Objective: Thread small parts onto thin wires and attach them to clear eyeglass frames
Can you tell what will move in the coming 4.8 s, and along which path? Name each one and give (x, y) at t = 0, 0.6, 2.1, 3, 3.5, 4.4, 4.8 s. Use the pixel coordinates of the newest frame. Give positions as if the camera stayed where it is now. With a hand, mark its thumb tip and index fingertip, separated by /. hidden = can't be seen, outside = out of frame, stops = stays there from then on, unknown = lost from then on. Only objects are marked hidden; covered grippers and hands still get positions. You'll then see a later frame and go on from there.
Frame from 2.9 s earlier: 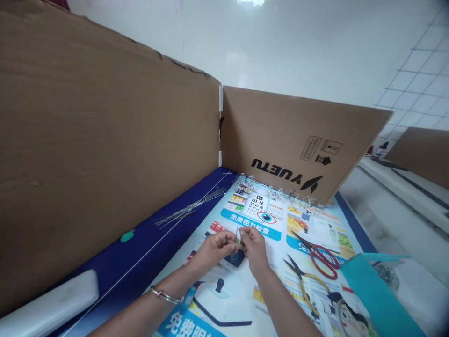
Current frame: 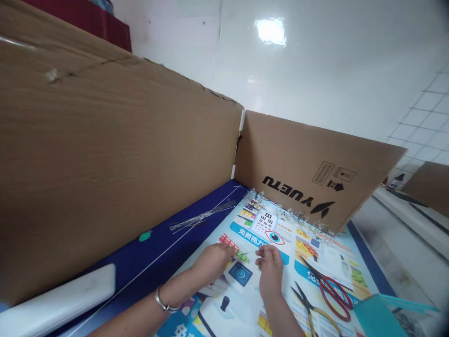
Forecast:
thin silver wire: hidden hidden hidden hidden (204, 209) (201, 201) (208, 191)
left hand: (232, 255)/(233, 261) (178, 253)/(183, 253) (193, 211)/(196, 213) (196, 200)/(203, 198) (198, 214)/(197, 214) (192, 204)/(194, 206) (204, 190)/(209, 194)
right hand: (268, 247)/(266, 250) (259, 244)/(257, 247) (254, 245)/(254, 248) (255, 244)/(253, 244) stops

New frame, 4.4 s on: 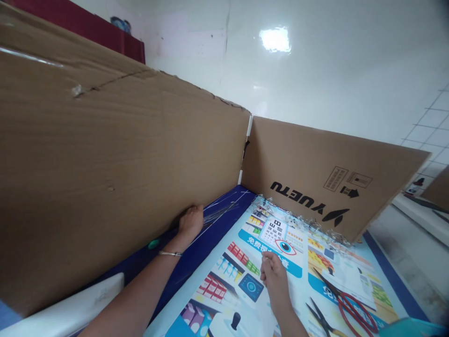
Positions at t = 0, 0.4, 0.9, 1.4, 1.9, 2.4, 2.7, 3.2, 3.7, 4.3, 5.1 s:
thin silver wire: (263, 262) (263, 261) (277, 252) (275, 255) (272, 256) (269, 258) (267, 262) (279, 278) (281, 300) (285, 305) (279, 307)
thin silver wire: (209, 208) (217, 199) (257, 230) (260, 232) (262, 237) (264, 254) (266, 261) (277, 277) (279, 300) (286, 302) (281, 304)
left hand: (201, 212)/(202, 213) (213, 198)/(218, 201) (261, 251)/(264, 256) (263, 257)/(268, 266) (262, 254)/(267, 257) (266, 263)/(270, 269) (269, 269)/(272, 286) (284, 287)/(284, 293) (272, 299)/(276, 297) (276, 314)/(280, 323) (268, 306)/(272, 312)
right hand: (265, 257)/(263, 255) (266, 257)/(264, 253) (279, 256)/(275, 251) (280, 256)/(272, 259) (277, 259)/(271, 259) (270, 262)/(263, 257) (270, 264)/(263, 263) (284, 279)/(279, 287) (294, 293)/(287, 290) (289, 300)/(284, 306) (285, 304)/(281, 311)

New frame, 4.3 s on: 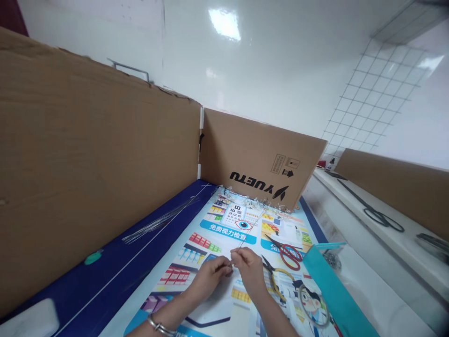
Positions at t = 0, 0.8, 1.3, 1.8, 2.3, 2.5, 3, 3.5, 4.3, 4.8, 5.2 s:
thin silver wire: (234, 259) (230, 263) (228, 262) (227, 263) (223, 259) (225, 258) (236, 250) (235, 245) (234, 246) (243, 250) (227, 236)
thin silver wire: (234, 257) (231, 261) (229, 261) (228, 261) (226, 256) (227, 255) (238, 248) (238, 244) (236, 246) (244, 250) (228, 236)
left hand: (228, 268)/(231, 273) (223, 266)/(227, 269) (222, 267)/(227, 267) (223, 268)/(227, 270) (222, 267)/(225, 270) (222, 267)/(225, 270) (218, 260)/(222, 264) (211, 253)/(217, 254) (215, 249)/(221, 250) (234, 253)/(237, 253) (222, 240)/(226, 236)
right hand: (235, 254)/(232, 259) (233, 258)/(229, 264) (231, 256)/(227, 260) (229, 257)/(224, 262) (225, 257)/(221, 260) (227, 256)/(223, 259) (245, 244)/(243, 245) (255, 238)/(252, 239) (248, 244)/(247, 247) (251, 244)/(248, 249) (288, 253)/(283, 247)

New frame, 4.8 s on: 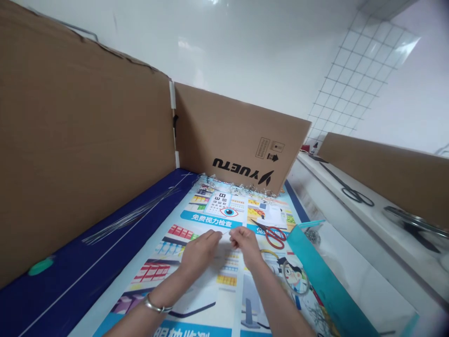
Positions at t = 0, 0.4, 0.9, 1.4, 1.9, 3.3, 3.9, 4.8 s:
red-handled scissors: (268, 231) (266, 229) (247, 227) (225, 242) (224, 244) (214, 252) (212, 256) (260, 229)
thin silver wire: (226, 237) (208, 225) (206, 220) (205, 219) (207, 228) (202, 240) (195, 230) (184, 214)
thin silver wire: (227, 237) (209, 225) (207, 220) (206, 218) (208, 228) (202, 240) (195, 230) (184, 214)
left hand: (216, 241)/(220, 241) (202, 229)/(207, 225) (202, 225)/(208, 226) (203, 220)/(208, 223) (209, 231)/(207, 240) (199, 244)/(199, 248) unknown
right hand: (234, 230)/(232, 235) (273, 235)/(269, 229) (242, 230)/(242, 218) (217, 243)/(214, 239) (217, 245)/(209, 242) (205, 263)/(208, 257) (199, 267)/(207, 263) (202, 252)/(201, 261)

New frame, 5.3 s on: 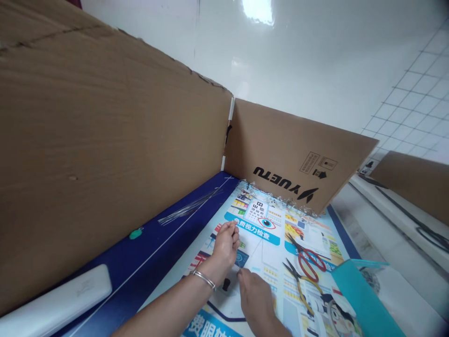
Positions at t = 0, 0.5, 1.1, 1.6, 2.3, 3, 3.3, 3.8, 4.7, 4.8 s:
thin silver wire: (236, 226) (245, 240) (247, 235) (247, 239) (257, 242) (258, 241) (258, 240) (257, 241) (256, 236) (257, 237)
thin silver wire: (236, 226) (245, 240) (247, 235) (247, 239) (257, 242) (258, 241) (258, 240) (257, 241) (256, 236) (257, 237)
left hand: (239, 224)/(237, 225) (246, 237)/(247, 239) (245, 228)/(243, 232) (245, 232)/(243, 237) (248, 244)/(250, 248) (247, 237)/(250, 239) (245, 236)/(248, 238) (243, 238)/(246, 242) (239, 234)/(240, 238) (240, 235)/(242, 239)
right hand: (244, 275)/(240, 278) (250, 265)/(245, 268) (265, 250)/(260, 247) (264, 256)/(262, 255) (266, 247)/(262, 245) (272, 246)/(267, 247) (274, 245)/(269, 247) (272, 248)/(269, 250) (276, 249)/(268, 247) (277, 250)/(270, 249)

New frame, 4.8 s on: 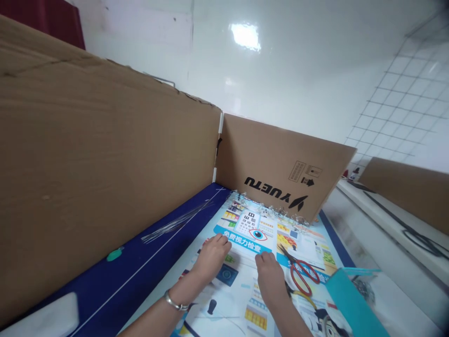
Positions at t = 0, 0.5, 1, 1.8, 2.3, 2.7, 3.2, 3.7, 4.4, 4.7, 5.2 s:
left hand: (226, 248)/(228, 252) (224, 248)/(229, 248) (222, 248)/(229, 249) (221, 247)/(230, 242) (224, 235)/(227, 237) (229, 237)/(228, 240) (236, 243)/(233, 245) (236, 249)/(233, 249) (238, 248)/(236, 249) (239, 249)/(238, 250) (240, 249)/(242, 250)

